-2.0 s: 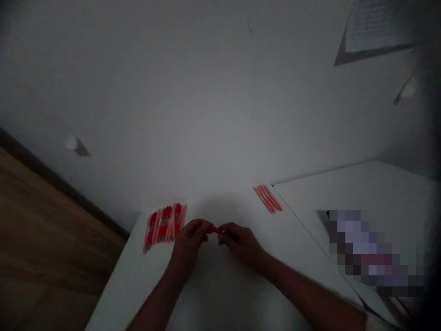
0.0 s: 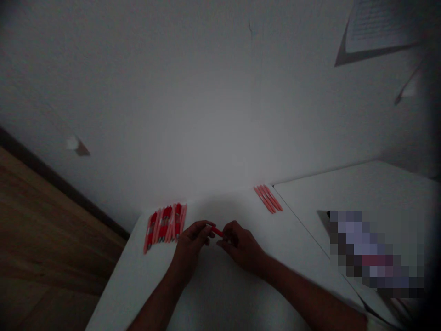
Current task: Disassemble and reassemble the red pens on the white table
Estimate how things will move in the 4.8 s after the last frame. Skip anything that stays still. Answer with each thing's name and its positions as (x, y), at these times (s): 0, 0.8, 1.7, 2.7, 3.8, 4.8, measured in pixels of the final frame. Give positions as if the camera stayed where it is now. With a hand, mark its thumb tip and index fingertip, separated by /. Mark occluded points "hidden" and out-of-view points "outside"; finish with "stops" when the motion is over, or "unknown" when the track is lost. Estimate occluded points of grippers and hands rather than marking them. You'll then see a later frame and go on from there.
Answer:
right hand: (220, 244)/(224, 236) (221, 240)/(226, 239) (220, 239)/(222, 234) (221, 240)/(220, 243) (219, 238)/(215, 246) (237, 213)/(226, 224)

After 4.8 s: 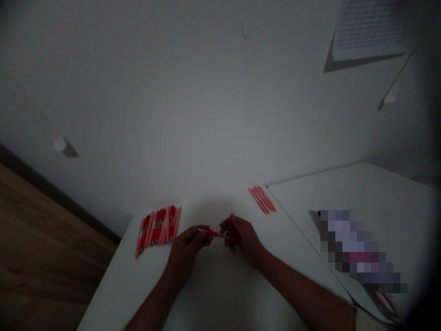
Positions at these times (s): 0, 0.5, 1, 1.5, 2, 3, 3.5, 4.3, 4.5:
dark red pen: (218, 234) (219, 235) (219, 234) (215, 227) (221, 223) (246, 199) (250, 201) stops
left hand: (207, 232)/(208, 229) (209, 234)/(211, 230) (207, 230)/(209, 228) (196, 225)/(196, 222) (210, 237)/(209, 235) (214, 238)/(214, 237) (215, 240)/(216, 239) stops
right hand: (232, 215)/(222, 226) (231, 215)/(221, 228) (232, 215)/(221, 227) (229, 218)/(224, 224) (231, 215)/(232, 211) (251, 206)/(248, 202) (256, 208)/(254, 209) (259, 209)/(254, 206) (260, 208)/(253, 203)

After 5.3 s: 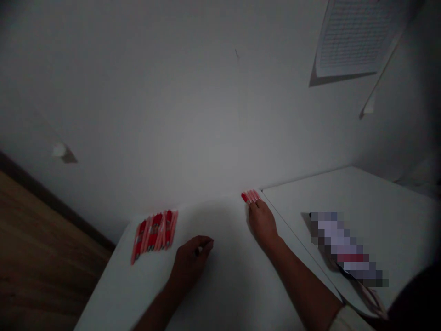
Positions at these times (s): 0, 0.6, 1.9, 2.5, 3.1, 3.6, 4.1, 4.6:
light red pen (barrel with refill): (174, 226) (174, 226) (179, 224) (183, 228) (210, 236) (206, 232) (207, 237) (207, 238)
left hand: (211, 243)/(213, 244) (181, 233)/(180, 228) (179, 235)/(175, 230) (180, 236)/(177, 239) (205, 241)/(206, 240) (192, 229)/(195, 226) (198, 231)/(202, 227) (199, 230)/(206, 226)
right hand: (253, 208)/(248, 200) (224, 229)/(226, 233) (223, 231)/(225, 236) (222, 233)/(223, 237) (219, 223)/(219, 228) (215, 233)/(216, 237) (210, 237)/(208, 246) (210, 235)/(211, 246)

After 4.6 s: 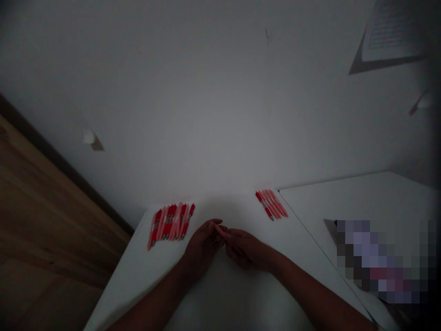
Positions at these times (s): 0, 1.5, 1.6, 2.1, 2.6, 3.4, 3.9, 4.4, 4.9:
left hand: (214, 225)/(220, 222) (218, 224)/(225, 224) (219, 223)/(225, 224) (218, 225)/(223, 224) (218, 224)/(222, 222) (220, 236)/(222, 238) (218, 237)/(217, 244) (219, 237)/(222, 235) (220, 237)/(221, 242)
right hand: (226, 232)/(226, 243) (225, 231)/(226, 244) (226, 232)/(227, 244) (225, 235)/(223, 243) (227, 233)/(222, 238) (230, 238)/(230, 240) (229, 241)/(228, 241) stops

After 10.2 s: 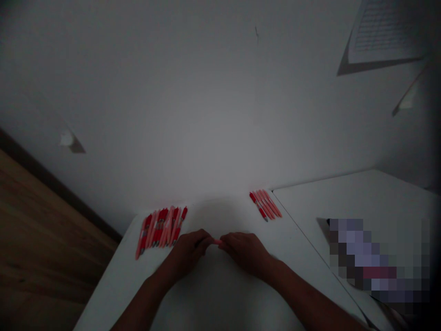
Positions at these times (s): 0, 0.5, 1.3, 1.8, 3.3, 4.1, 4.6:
light red pen (barrel with refill): (220, 243) (219, 242) (219, 241) (221, 242) (236, 235) (245, 233) (244, 234)
light red pen grip section: hidden hidden hidden hidden (209, 240) (206, 235) (201, 232)
left hand: (212, 239)/(212, 246) (216, 241)/(216, 243) (211, 239)/(213, 241) (212, 243)/(215, 243) (210, 239)/(210, 242) (207, 235)/(206, 236) (204, 234)/(202, 225)
right hand: (222, 245)/(222, 245) (221, 246)/(222, 245) (222, 245)/(222, 244) (225, 244)/(222, 242) (234, 237)/(233, 232) (227, 235)/(225, 238) (226, 238)/(225, 237)

